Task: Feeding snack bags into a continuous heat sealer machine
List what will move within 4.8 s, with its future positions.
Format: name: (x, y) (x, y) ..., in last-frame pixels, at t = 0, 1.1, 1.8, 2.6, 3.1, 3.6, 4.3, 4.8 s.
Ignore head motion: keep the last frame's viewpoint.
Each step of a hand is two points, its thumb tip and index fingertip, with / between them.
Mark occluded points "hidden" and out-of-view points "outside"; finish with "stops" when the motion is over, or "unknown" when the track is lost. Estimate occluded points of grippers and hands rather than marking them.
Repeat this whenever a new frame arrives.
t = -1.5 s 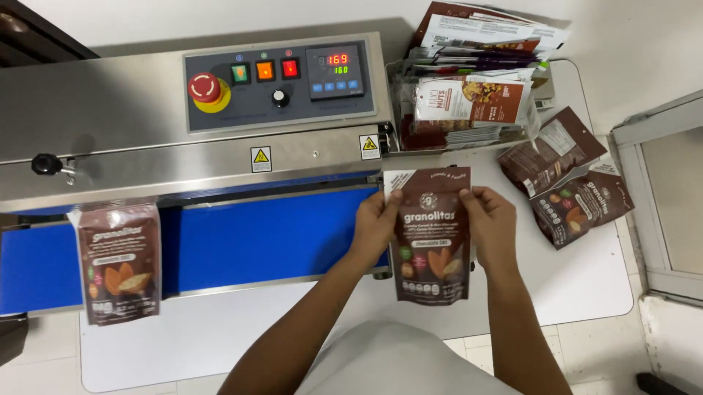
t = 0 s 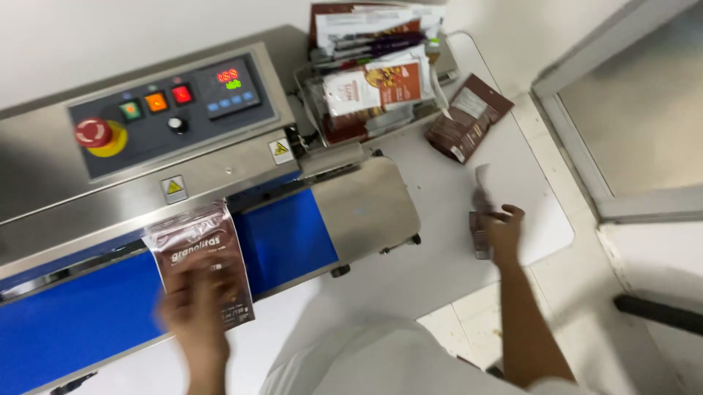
brown granolitas pouch: (203, 263) (5, 329) (5, 329) (5, 329) hidden hidden hidden hidden
brown granolitas pouch: (481, 214) (346, 222) (277, 255) (171, 288) outside stops
brown granolitas pouch: (470, 118) (470, 118) (478, 106) (462, 173) (403, 189) (373, 204) (377, 207) (319, 225)
left hand: (206, 263)/(203, 255) (301, 194)/(313, 207) (174, 259)/(171, 253) (186, 268)/(188, 255) (364, 261)/(365, 218) (326, 236)/(337, 236) (326, 176)/(332, 185) (260, 194)/(267, 200)
right hand: (482, 218)/(503, 208) (335, 174)/(340, 186) (434, 106)/(431, 120) (441, 198)/(481, 187) unknown

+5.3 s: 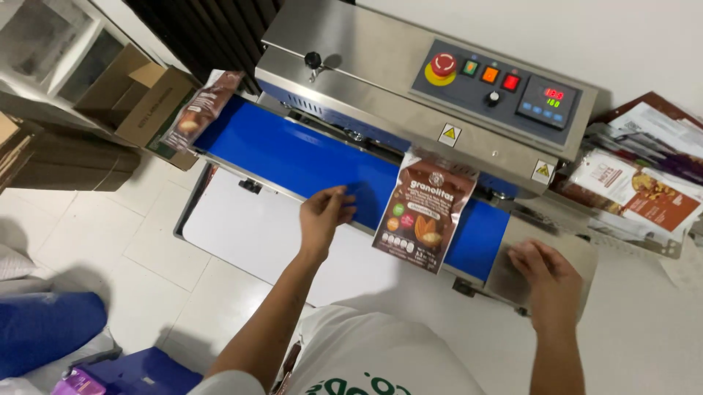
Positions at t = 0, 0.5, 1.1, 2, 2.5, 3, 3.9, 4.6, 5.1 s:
left hand: (342, 192)/(348, 191) (340, 256)/(348, 253) (194, 254)/(208, 253) (149, 214)/(157, 212) unknown
right hand: (527, 249)/(526, 244) (528, 299)/(526, 295) (341, 272)/(344, 270) (229, 139)/(262, 141) (232, 202)/(260, 192) (174, 330)/(179, 335) outside outside outside

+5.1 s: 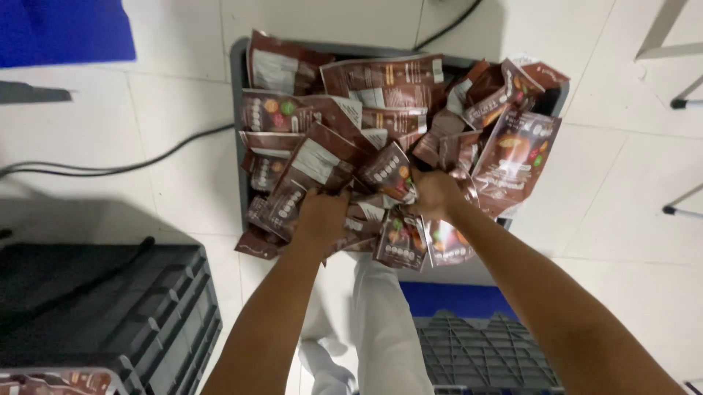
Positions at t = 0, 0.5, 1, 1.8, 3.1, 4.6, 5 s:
bunch of brown granolitas pouches: (368, 197) (356, 228) hidden hidden hidden hidden hidden
left hand: (347, 231)/(345, 192) (313, 297)/(324, 253) unknown
right hand: (410, 213)/(415, 183) (413, 248)/(438, 225) unknown

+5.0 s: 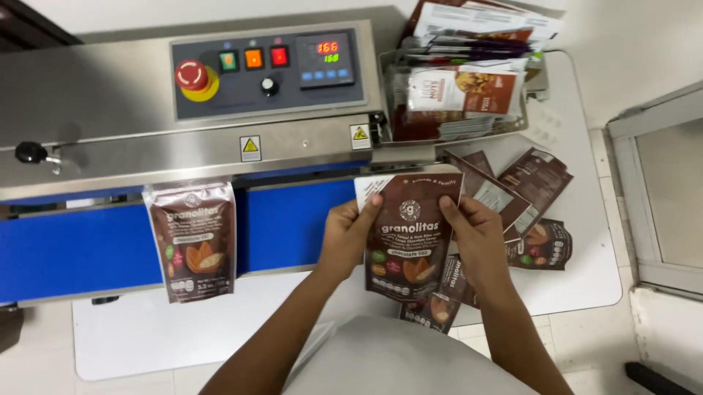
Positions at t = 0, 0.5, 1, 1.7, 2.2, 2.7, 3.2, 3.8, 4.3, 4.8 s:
brown granolitas pouch: (409, 234) (373, 182) (111, 235) (111, 235) (111, 235) (111, 235) (111, 235) hidden hidden hidden
brown granolitas pouch: (491, 197) (491, 197) (491, 197) (507, 218) (410, 228) (378, 217) (311, 228) stops
brown granolitas pouch: hidden hidden hidden hidden (470, 179) (470, 179) (470, 179) (489, 195) (544, 286) (419, 228)
left hand: (382, 194)/(383, 224) (361, 166)/(367, 187) (261, 186)/(263, 185) (469, 275)/(472, 210) (389, 184)/(394, 201) (349, 171)/(356, 186) (222, 202)/(215, 200) (357, 231)/(361, 236) (478, 251)/(472, 254) (391, 181)/(393, 200)
right hand: (439, 192)/(430, 206) (410, 167)/(404, 176) (376, 173)/(375, 169) (523, 204)/(551, 150) (435, 180)/(433, 187) (388, 163)/(388, 172) (478, 165)/(499, 162) (499, 216)/(502, 217) (591, 236)/(566, 198) (433, 181)/(436, 195)

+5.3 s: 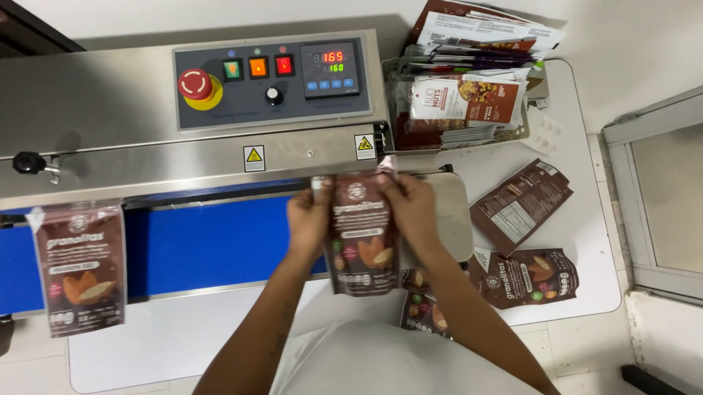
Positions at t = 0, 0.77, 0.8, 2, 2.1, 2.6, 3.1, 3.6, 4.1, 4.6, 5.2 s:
brown granolitas pouch: (360, 233) (286, 243) (286, 243) (286, 243) (286, 243) (286, 243) (286, 243) hidden hidden hidden hidden
brown granolitas pouch: (527, 276) (537, 280) (536, 279) (432, 235) (445, 259) (418, 229) (347, 237) (130, 273) stops
brown granolitas pouch: (521, 204) (521, 204) (521, 204) (521, 204) (521, 204) (521, 204) (521, 204) (527, 193) (481, 258) (432, 234) (355, 235)
left hand: (338, 180)/(341, 194) (204, 241)/(195, 232) (211, 238)/(207, 228) (420, 213)/(407, 199) (452, 237)/(436, 207) (386, 180)/(392, 187) (288, 195)/(289, 194) (248, 231)/(244, 217) (491, 253)/(481, 234) (403, 186)/(412, 200) (322, 186)/(330, 193)
right hand: (370, 182)/(371, 185) (517, 295)/(524, 309) (509, 299)/(511, 302) (478, 251)/(517, 225) (469, 220)/(466, 199) (441, 182)/(437, 184) (383, 194)/(385, 180) (506, 218)/(509, 215) (587, 290)/(583, 233) (450, 190)/(447, 195) (363, 189)/(364, 186)

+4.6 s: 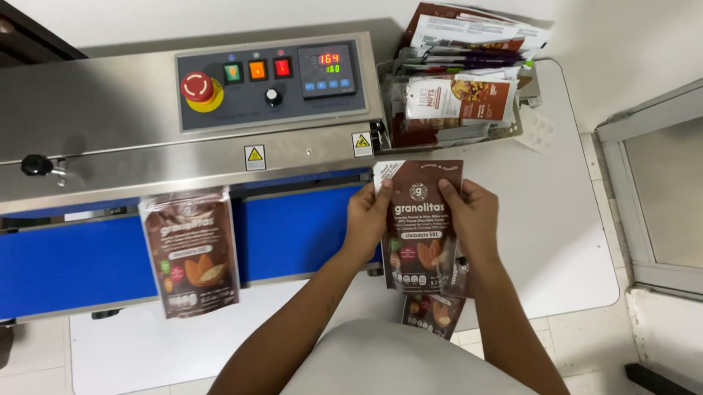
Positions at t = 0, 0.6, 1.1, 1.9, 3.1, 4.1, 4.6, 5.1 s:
brown granolitas pouch: (420, 225) (346, 230) (294, 230) (294, 230) (294, 230) hidden hidden hidden
brown granolitas pouch: (459, 274) (459, 274) (459, 274) (466, 246) (331, 228) (114, 264) stops
brown granolitas pouch: (432, 314) (432, 314) (432, 314) (432, 314) (432, 314) (533, 225) (429, 223) (367, 224)
left hand: (390, 180)/(400, 193) (312, 182)/(320, 190) (190, 252)/(181, 242) (452, 247)/(447, 194) (275, 194)/(270, 190) (440, 251)/(417, 194) (399, 186)/(414, 197) (332, 185)/(343, 194)
right hand: (435, 182)/(433, 187) (352, 183)/(353, 181) (496, 249)/(514, 243) (517, 249)/(516, 243) (366, 186)/(368, 174) (540, 253)/(552, 250) (454, 184)/(446, 190) (380, 179)/(375, 184)

